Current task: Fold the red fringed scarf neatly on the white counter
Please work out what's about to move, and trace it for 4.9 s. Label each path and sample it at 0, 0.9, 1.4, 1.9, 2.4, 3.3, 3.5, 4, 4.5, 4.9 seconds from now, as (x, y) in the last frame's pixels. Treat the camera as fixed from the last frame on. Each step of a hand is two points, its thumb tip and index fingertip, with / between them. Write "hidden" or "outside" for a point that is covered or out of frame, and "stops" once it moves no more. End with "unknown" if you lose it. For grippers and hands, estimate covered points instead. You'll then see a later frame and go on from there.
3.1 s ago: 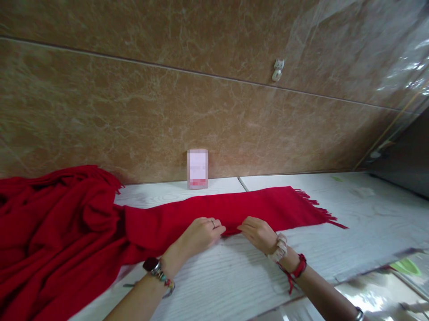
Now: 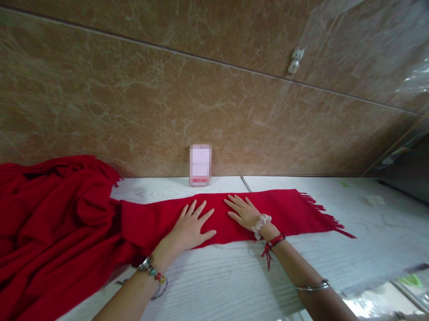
red fringed scarf: (166, 219) (176, 228) (179, 233) (176, 233) (172, 229) (157, 229) (152, 229) (144, 224) (145, 229) (145, 229)
left hand: (215, 233)/(212, 211) (180, 204)/(182, 198) (183, 211)/(186, 211) (168, 220)/(176, 221) (161, 201)/(165, 199) (144, 205)/(141, 209) (120, 224)/(130, 214) (50, 192)/(73, 189) (114, 231)/(138, 223) (109, 233)/(139, 224)
right hand: (229, 213)/(224, 201) (205, 213)/(205, 200) (206, 214)/(207, 200) unknown

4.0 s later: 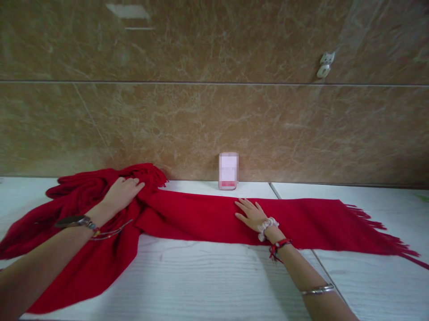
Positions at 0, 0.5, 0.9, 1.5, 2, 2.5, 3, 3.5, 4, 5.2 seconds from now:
red fringed scarf: (184, 217) (185, 220) (185, 220) (183, 219) (185, 212) (186, 218) (185, 217) (187, 208) (185, 209) (184, 205)
left hand: (133, 187)/(142, 186) (165, 218)/(180, 216) (163, 219)/(181, 216) (157, 217)/(172, 218) (174, 226)/(185, 223) (172, 240)/(178, 238) (169, 232)/(183, 228) (186, 229)/(198, 219) (188, 229)/(197, 230) (189, 223)/(199, 222)
right hand: (236, 214)/(234, 203) (236, 214)/(234, 203) (226, 230)/(220, 213) (223, 243)/(212, 237) (223, 242)/(213, 236) (222, 243)/(213, 236) (223, 242)/(215, 243) stops

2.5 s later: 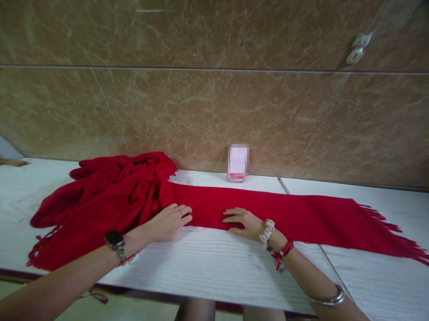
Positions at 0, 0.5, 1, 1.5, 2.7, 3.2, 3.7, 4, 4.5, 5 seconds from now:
red fringed scarf: (196, 205) (195, 204) (197, 196) (195, 196) (195, 193) (196, 207) (198, 208) (191, 204) (197, 208) (198, 209)
left hand: (183, 223)/(188, 222) (180, 216)/(193, 214) (196, 215)/(206, 206) (198, 215)/(206, 217) (199, 209)/(208, 209) (183, 203)/(189, 201) (191, 202)/(195, 193) (222, 201)/(224, 192) (189, 194)/(189, 186) (189, 194)/(190, 186)
right hand: (230, 230)/(221, 223) (231, 230)/(223, 230) (231, 232)/(223, 230) (230, 232)/(222, 231) (230, 231)/(222, 230) (230, 231)/(222, 230) (230, 232)/(222, 230) (230, 231)/(222, 230) (230, 230)/(222, 227) (208, 205)/(208, 195)

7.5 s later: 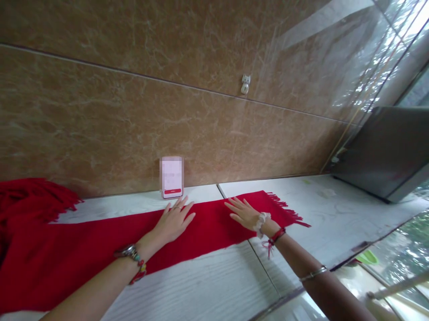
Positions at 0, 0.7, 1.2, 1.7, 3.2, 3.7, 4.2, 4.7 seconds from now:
red fringed scarf: (144, 228) (144, 234) (136, 256) (146, 243) (156, 251) (150, 251) (103, 240) (103, 243)
left hand: (188, 216)/(190, 206) (194, 221)/(196, 209) (163, 226)/(167, 212) (172, 211)/(177, 212) (186, 211)/(191, 202) (158, 231)/(161, 217) (154, 233)/(155, 217) (154, 233)/(155, 217)
right hand: (232, 214)/(226, 204) (252, 213)/(246, 203) (255, 219)/(248, 210) (188, 254)/(187, 255) (185, 264)/(180, 247) (199, 243)/(196, 227) (164, 232)/(164, 217) (183, 220)/(185, 209)

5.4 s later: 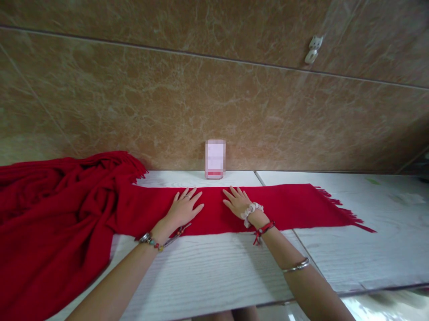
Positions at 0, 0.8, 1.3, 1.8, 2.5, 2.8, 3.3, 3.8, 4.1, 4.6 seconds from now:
red fringed scarf: (164, 207) (164, 205) (166, 206) (165, 206) (164, 204) (164, 204) (161, 205) (186, 216) (195, 209) (212, 207)
left hand: (202, 205)/(201, 193) (201, 204)/(200, 193) (207, 211)/(204, 195) (204, 206)/(199, 191) (208, 221)/(205, 199) unknown
right hand: (223, 201)/(223, 191) (237, 199)/(238, 189) (219, 208)/(215, 195) (225, 200)/(225, 188) (221, 231)/(220, 201) (236, 224)/(232, 197) (239, 228)/(233, 197) (226, 233)/(210, 220) (221, 217)/(218, 219) (238, 219)/(233, 216)

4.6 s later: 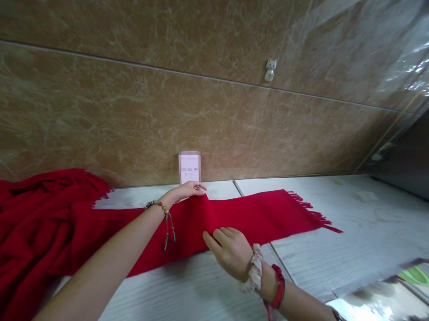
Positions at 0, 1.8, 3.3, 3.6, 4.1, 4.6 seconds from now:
red fringed scarf: (182, 227) (196, 245) (188, 252) (208, 247) (185, 245) (170, 219)
left hand: (206, 194)/(207, 192) (171, 251)/(184, 236) (237, 193)/(234, 196) (244, 199)/(244, 197) (193, 220)/(195, 211) (192, 187)/(190, 190)
right hand: (209, 239)/(204, 236) (265, 216)/(263, 205) (252, 224)/(250, 210) (259, 229)/(258, 211) (257, 236)/(254, 213) (259, 238)/(250, 219)

